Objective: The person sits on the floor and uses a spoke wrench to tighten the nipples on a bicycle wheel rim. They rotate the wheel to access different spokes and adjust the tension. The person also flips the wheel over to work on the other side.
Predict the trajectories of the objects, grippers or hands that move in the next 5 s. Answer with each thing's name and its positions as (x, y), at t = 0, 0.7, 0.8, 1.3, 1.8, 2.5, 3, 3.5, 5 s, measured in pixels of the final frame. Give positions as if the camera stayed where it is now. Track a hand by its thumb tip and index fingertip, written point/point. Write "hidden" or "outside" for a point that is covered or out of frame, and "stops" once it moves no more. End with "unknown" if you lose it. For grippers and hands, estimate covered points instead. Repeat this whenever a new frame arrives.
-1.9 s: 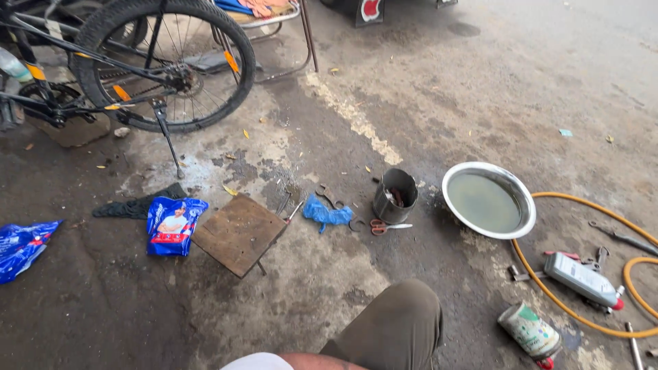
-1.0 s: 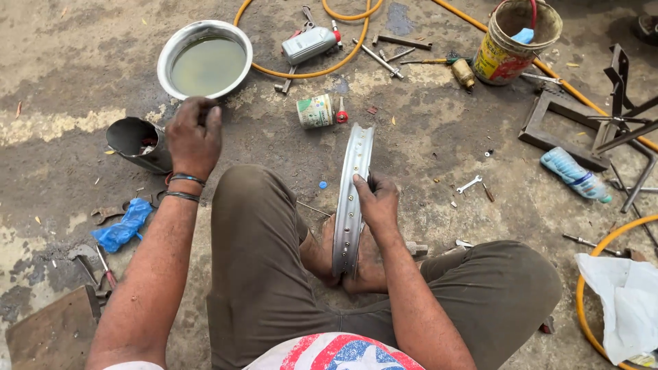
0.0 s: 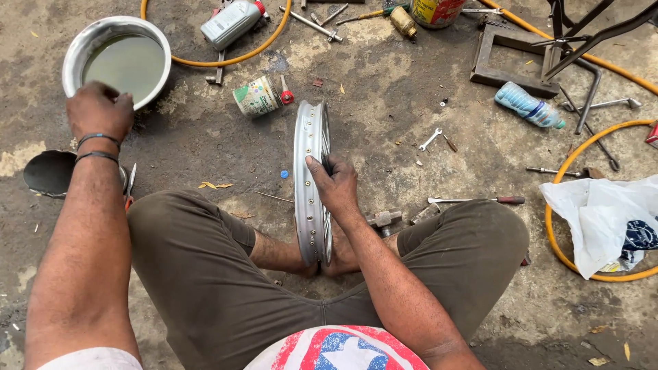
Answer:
silver spoked wheel rim: (313, 187) (277, 180) (281, 179) (284, 189) (285, 165) (274, 146) (272, 146) (276, 149) (266, 184)
small metal spoke wrench: (327, 164) (322, 174) (317, 175) (319, 161) (325, 152) (333, 153) (333, 154) (326, 160) (317, 168)
left hand: (134, 100)/(122, 100) (282, 130)/(275, 107) (282, 127)/(276, 105) (278, 181)/(274, 174) (279, 177)/(282, 178) (271, 141)/(282, 143) (270, 136)/(279, 140) (275, 144)/(284, 153) (250, 157)/(261, 163)
right hand: (309, 160)/(316, 176) (307, 171)/(316, 187) (304, 171)/(314, 188) (306, 164)/(315, 169) (315, 154)/(320, 160) (329, 161)/(327, 154) (328, 160)/(328, 156) (326, 161)/(327, 161) (313, 168)/(317, 165)

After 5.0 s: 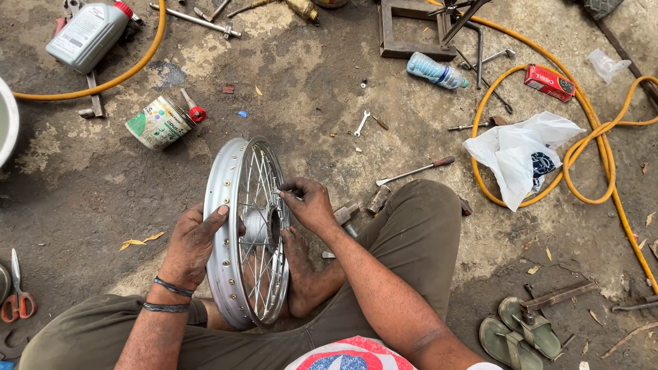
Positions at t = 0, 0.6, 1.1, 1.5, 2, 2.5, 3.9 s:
silver spoked wheel rim: (250, 232) (236, 231) (226, 228) (228, 230) (228, 232) (230, 233) (220, 229)
small metal spoke wrench: (286, 193) (280, 195) (278, 194) (279, 196) (278, 196) (273, 195) (269, 194)
left hand: (222, 209)/(233, 211) (197, 206)/(210, 209) (177, 199)/(185, 198) (187, 197)/(198, 201) (189, 198)/(201, 201) (196, 199)/(203, 204) (179, 189)/(191, 193)

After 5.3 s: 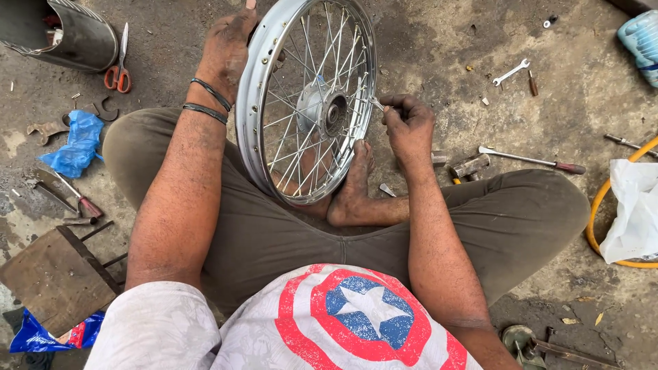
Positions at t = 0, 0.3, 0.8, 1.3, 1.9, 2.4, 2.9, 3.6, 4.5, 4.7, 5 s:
silver spoked wheel rim: (308, 101) (306, 104) (308, 110) (313, 110) (350, 105) (353, 123) stops
small metal spoke wrench: (379, 106) (377, 107) (377, 105) (374, 107) (375, 96) (395, 81) hidden hidden (383, 114) (389, 109) (411, 57)
left hand: (248, 13)/(263, 26) (250, 22)/(265, 33) (253, 43)/(264, 54) (276, 47)/(286, 59) (353, 69)/(344, 93) (365, 79)/(362, 98) (369, 77)/(374, 93) (371, 73)/(365, 96) (370, 79)/(363, 99) (371, 79)/(361, 101) (371, 73)/(372, 90)
right hand: (389, 111)/(383, 101) (387, 112)/(381, 103) (388, 110)/(382, 102) (382, 108)/(382, 104) (369, 96)/(363, 93) (394, 76)/(389, 67) (391, 69)/(391, 58) (401, 71)/(399, 67) (379, 118)/(376, 111) (392, 108)/(390, 101) (394, 61)/(407, 43)

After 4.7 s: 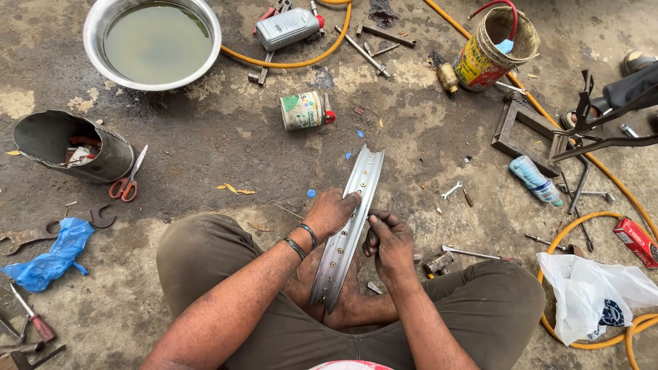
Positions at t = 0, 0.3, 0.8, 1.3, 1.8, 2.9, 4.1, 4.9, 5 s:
silver spoked wheel rim: (347, 228) (347, 227) (344, 235) (348, 227) (350, 226) (356, 210) (346, 230) stops
small metal spoke wrench: (371, 217) (382, 182) (377, 202) (371, 224) (383, 226) (386, 205) (364, 242) stops
left hand: (357, 196)/(348, 211) (358, 192)/(357, 203) (355, 196)/(357, 205) (356, 206)/(347, 205) (357, 210)/(357, 225) (356, 206)/(359, 213) (355, 211)/(352, 226) stops
right hand: (374, 216)/(371, 211) (372, 184)/(377, 172) (364, 221)/(364, 221) (379, 228)/(375, 223) (394, 224)/(387, 223) (388, 195)/(388, 206) (364, 249)/(366, 270) (364, 251)/(359, 276) (368, 247)/(368, 273)

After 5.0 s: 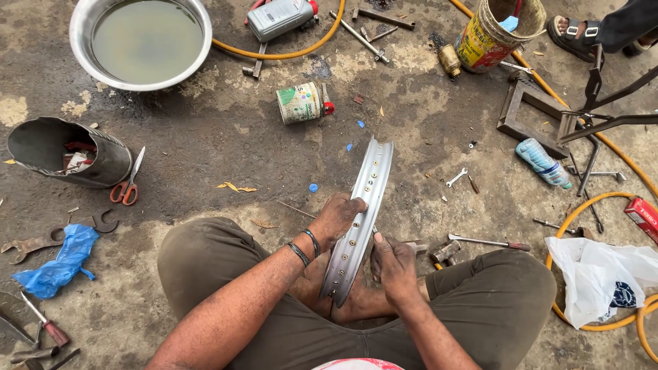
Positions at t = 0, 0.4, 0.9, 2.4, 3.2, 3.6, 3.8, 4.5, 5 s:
silver spoked wheel rim: (358, 221) (358, 220) (361, 227) (363, 205) (361, 207) (362, 211) (362, 211) (358, 218) (360, 217)
small metal spoke wrench: (375, 231) (382, 221) (390, 210) (410, 215) (397, 185) (386, 216) (383, 220) (388, 214) (391, 210)
left hand: (363, 203)/(362, 216) (362, 201)/(366, 211) (368, 207)/(369, 217) (370, 195)/(358, 194) (370, 200)/(364, 203) (370, 205)/(364, 212) (371, 205)/(366, 209) (368, 204)/(359, 208) (370, 208)/(362, 214)
right hand: (380, 235)/(381, 261) (378, 221)/(377, 240) (401, 197)/(399, 218) (413, 223)/(408, 206) (397, 193)/(400, 181) (391, 218)/(392, 218) (387, 222)/(388, 223) (365, 224)/(361, 237) (381, 219)/(388, 216)

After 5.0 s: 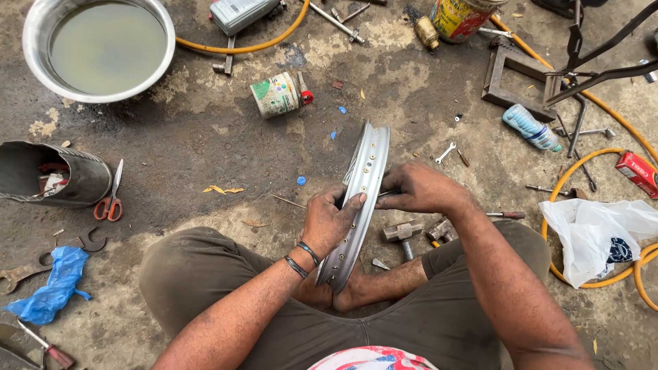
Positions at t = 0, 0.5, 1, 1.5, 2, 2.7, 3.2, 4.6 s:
silver spoked wheel rim: (354, 206) (351, 205) (353, 206) (351, 207) (362, 201) (365, 201) (360, 207) (368, 196)
small metal spoke wrench: (385, 194) (384, 192) (384, 190) (390, 201) (396, 212) (401, 204) hidden hidden
left hand: (363, 196)/(355, 202) (363, 193)/(353, 204) (362, 197)/(353, 201) (358, 196)/(351, 198) (362, 220)/(360, 210) (362, 226)/(363, 221) (369, 223)/(367, 212) (369, 219)/(366, 209)
right hand: (376, 205)/(382, 201) (362, 221)/(360, 238) (376, 204)/(381, 192) (360, 219)/(358, 221) (384, 215)/(382, 208) (391, 218)/(393, 212) (381, 233)/(378, 223) (380, 232)/(375, 222)

